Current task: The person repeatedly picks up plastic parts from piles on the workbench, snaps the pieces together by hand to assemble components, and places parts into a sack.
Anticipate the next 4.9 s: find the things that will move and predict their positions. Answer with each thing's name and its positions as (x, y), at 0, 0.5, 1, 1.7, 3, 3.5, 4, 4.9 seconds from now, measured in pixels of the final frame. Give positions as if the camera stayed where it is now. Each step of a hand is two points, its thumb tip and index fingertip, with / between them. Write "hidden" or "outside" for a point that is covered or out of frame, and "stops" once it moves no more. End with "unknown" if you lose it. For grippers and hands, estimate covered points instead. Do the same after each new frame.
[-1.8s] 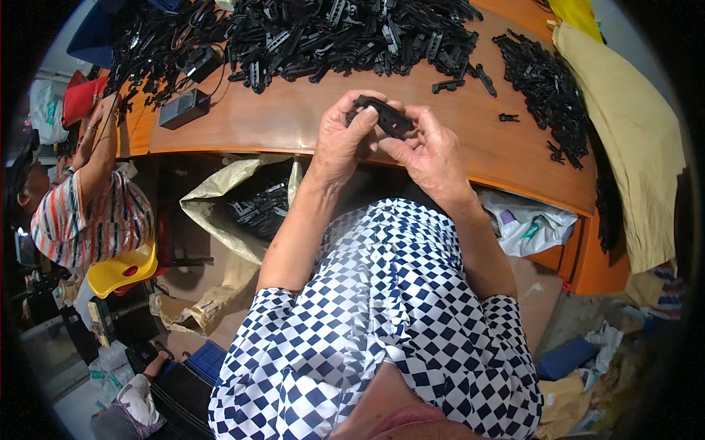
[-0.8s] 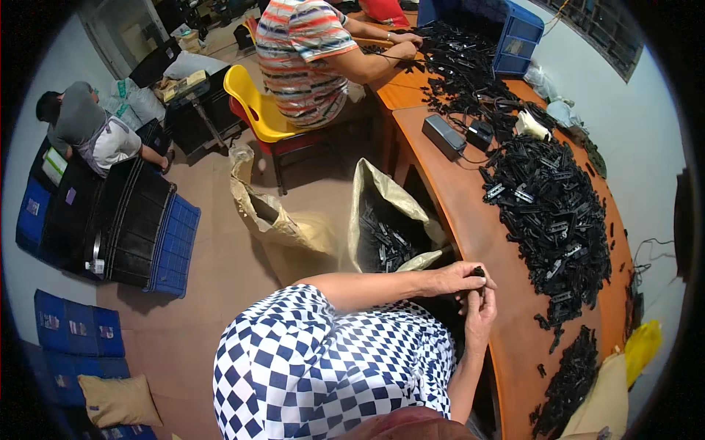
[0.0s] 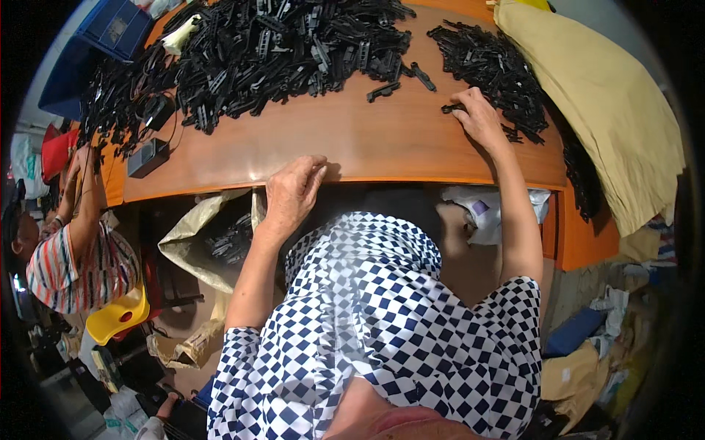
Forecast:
small black forked clip: (453, 108) (344, 133) (325, 148) hidden (273, 152) (264, 162) (274, 158) (258, 161)
long black plastic piece: (382, 92) (382, 92) (382, 86) (296, 159) (260, 160) (262, 160) (276, 157) (263, 162)
left hand: (321, 170)/(320, 163) (351, 137)/(356, 130) (330, 146)/(339, 151) (290, 154)/(301, 149) (262, 167)/(253, 150) (265, 168)/(256, 147) (287, 163)/(274, 144) (265, 157)/(270, 147)
right hand: (458, 109)/(457, 97) (358, 141)/(349, 144) (395, 89)/(384, 79) (304, 162)/(287, 148) (282, 154)/(277, 149) (277, 168)/(270, 159) (286, 164)/(280, 158) (274, 163)/(272, 165)

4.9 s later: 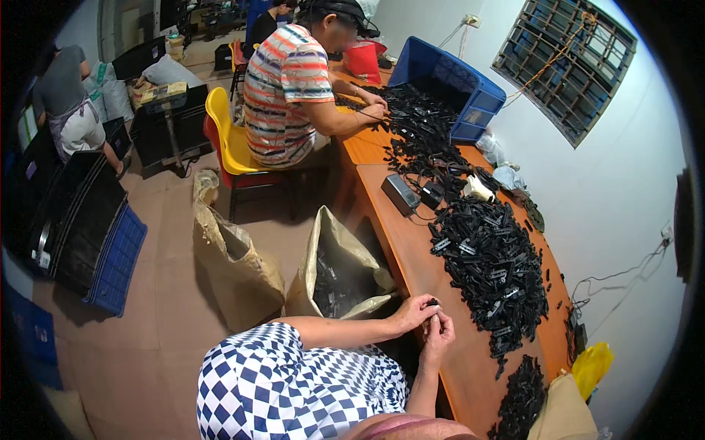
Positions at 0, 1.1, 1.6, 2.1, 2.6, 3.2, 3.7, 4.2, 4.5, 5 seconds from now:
long black plastic piece: (432, 305) (446, 321) (458, 343) hidden hidden hidden hidden hidden hidden hidden
long black plastic piece: hidden hidden hidden hidden (503, 322) (482, 336) (480, 325) stops
small black forked clip: hidden hidden hidden hidden (503, 404) (486, 348) (485, 333) (477, 331) (475, 328) hidden
left hand: (437, 306)/(440, 305) (449, 315)/(454, 315) (470, 333)/(467, 340) (493, 333)/(494, 327) (498, 330)/(505, 321) (481, 337)/(484, 330) (479, 330)/(482, 321) (479, 328)/(480, 322) (479, 323)/(478, 322) (482, 318)/(481, 317)
right hand: (436, 314)/(433, 313) (439, 326)/(448, 319) (453, 356)/(458, 353) outside (500, 405)/(504, 403) (480, 351)/(484, 347) (483, 334)/(487, 331) (471, 334)/(473, 332) (467, 332)/(474, 330) (466, 327)/(474, 328)

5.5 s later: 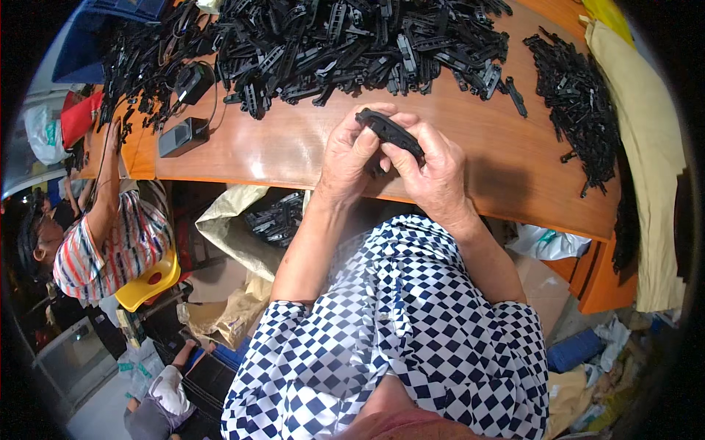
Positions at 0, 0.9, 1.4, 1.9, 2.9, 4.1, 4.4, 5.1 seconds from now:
long black plastic piece: (515, 97) (515, 97) (508, 99) (514, 90) (503, 100) (515, 114) (506, 129) (468, 155)
small black forked clip: hidden (565, 151) (561, 147) (548, 148) (505, 109) hidden hidden hidden
left hand: (378, 130)/(389, 112) (300, 151)/(293, 137) (506, 89)/(496, 71) (504, 91)/(498, 74) (501, 101)/(505, 99) (522, 106)/(523, 105) (515, 114)/(515, 118) (487, 109)/(491, 114)
right hand: (386, 149)/(398, 133) (566, 155)/(568, 144) (562, 152)/(568, 147) (547, 156)/(545, 146) (509, 116)/(506, 105) (514, 135)/(516, 127) (567, 92)/(567, 78) (533, 131)/(541, 126)

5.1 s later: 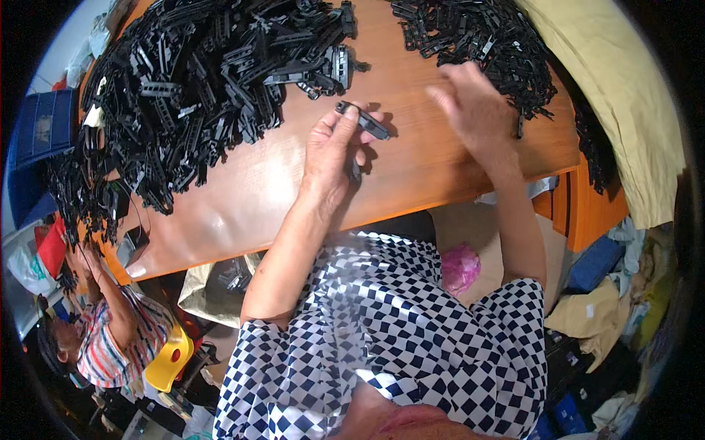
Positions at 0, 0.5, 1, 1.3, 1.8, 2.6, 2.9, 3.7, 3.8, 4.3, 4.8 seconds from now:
long black plastic piece: (356, 167) (323, 189) (321, 212) (318, 219) (303, 224) hidden hidden hidden hidden hidden hidden
long black plastic piece: (363, 121) (335, 148) (303, 156) (300, 167) (281, 184) (249, 233) (252, 234) hidden hidden hidden hidden
small black forked clip: hidden (358, 119) (308, 161) (304, 183) (293, 197) hidden hidden hidden hidden hidden hidden
left hand: (357, 109)/(369, 107) (325, 146)/(327, 125) (308, 164)/(312, 145) (305, 177)/(313, 154) (279, 181)/(294, 168) (236, 241)/(238, 218) (237, 243)/(240, 216) (231, 236)/(226, 229) (225, 222)/(219, 215) (180, 157)/(166, 147) (208, 139)/(197, 133)
right hand: (430, 99)/(439, 88) (365, 125)/(366, 118) (337, 172)/(313, 174) (331, 180)/(300, 194) (310, 184)/(283, 202) (255, 245)/(253, 223) (256, 242)/(254, 226) (285, 439)/outside (284, 436)/outside (307, 432)/outside (447, 107)/(445, 99)

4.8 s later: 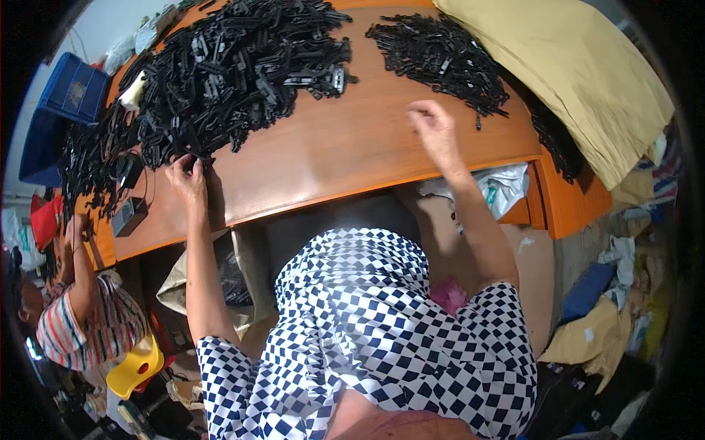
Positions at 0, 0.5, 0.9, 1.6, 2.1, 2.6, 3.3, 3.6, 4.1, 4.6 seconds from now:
long black plastic piece: (189, 163) (218, 151) (180, 165) (219, 180) (234, 176) (242, 175) (254, 186) (267, 187) (255, 193) hidden
small black forked clip: hidden (468, 104) (347, 125) (230, 166) (240, 174) (248, 173) hidden hidden hidden hidden
left hand: (197, 161)/(188, 155) (219, 149)/(215, 142) (168, 163)/(171, 157) (201, 178)/(209, 168) (234, 180)/(237, 169) (249, 173)/(252, 165) (239, 186)/(246, 173) (250, 189)/(256, 174) (245, 184)/(251, 176) (208, 179)/(206, 166)
right hand: (412, 115)/(409, 110) (465, 107)/(471, 103) (346, 115)/(348, 106) (236, 178)/(235, 173) (252, 178)/(245, 166) (260, 176)/(259, 175) (257, 206)/(262, 181) (268, 196)/(271, 179) (321, 177)/(324, 168) (429, 76)/(431, 72)

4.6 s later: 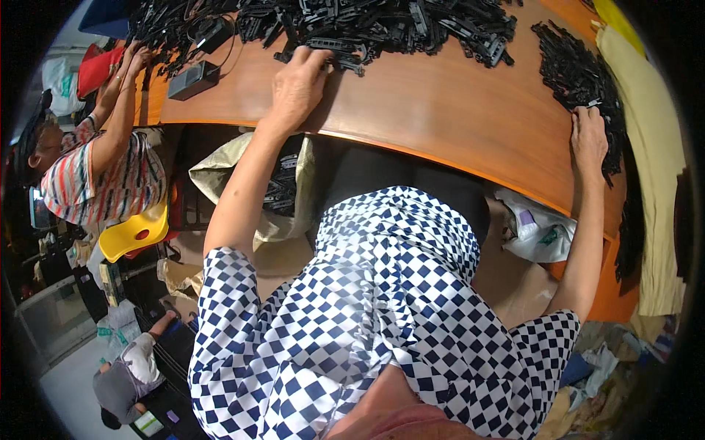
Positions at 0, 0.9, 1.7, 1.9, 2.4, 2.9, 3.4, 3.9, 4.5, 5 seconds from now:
long black plastic piece: (328, 60) (377, 80) (397, 85) (409, 94) (408, 114) (402, 124) (387, 129) (380, 133) (338, 137) (340, 148)
small black forked clip: hidden (386, 87) (408, 94) hidden hidden hidden hidden hidden hidden hidden
long black plastic piece: hidden (355, 89) (378, 95) (373, 95) (373, 109) (380, 150) (369, 157) (349, 165) (331, 172) (329, 176)
left hand: (325, 70)/(329, 56) (382, 88)/(374, 71) (409, 89)/(407, 81) (401, 88)/(406, 77) (396, 108)/(402, 95) (385, 115)/(394, 97) (372, 123)/(391, 109) (361, 127)/(383, 115) (315, 125)/(350, 117) (316, 143)/(343, 129)
right hand: (576, 114)/(579, 112) (393, 92)/(387, 82) (410, 105)/(416, 97) (406, 117)/(426, 96) (402, 127)/(414, 111) (399, 134)/(410, 121) (383, 142)/(398, 132) (376, 137)/(370, 121) (347, 119)/(344, 153) (357, 130)/(349, 169)

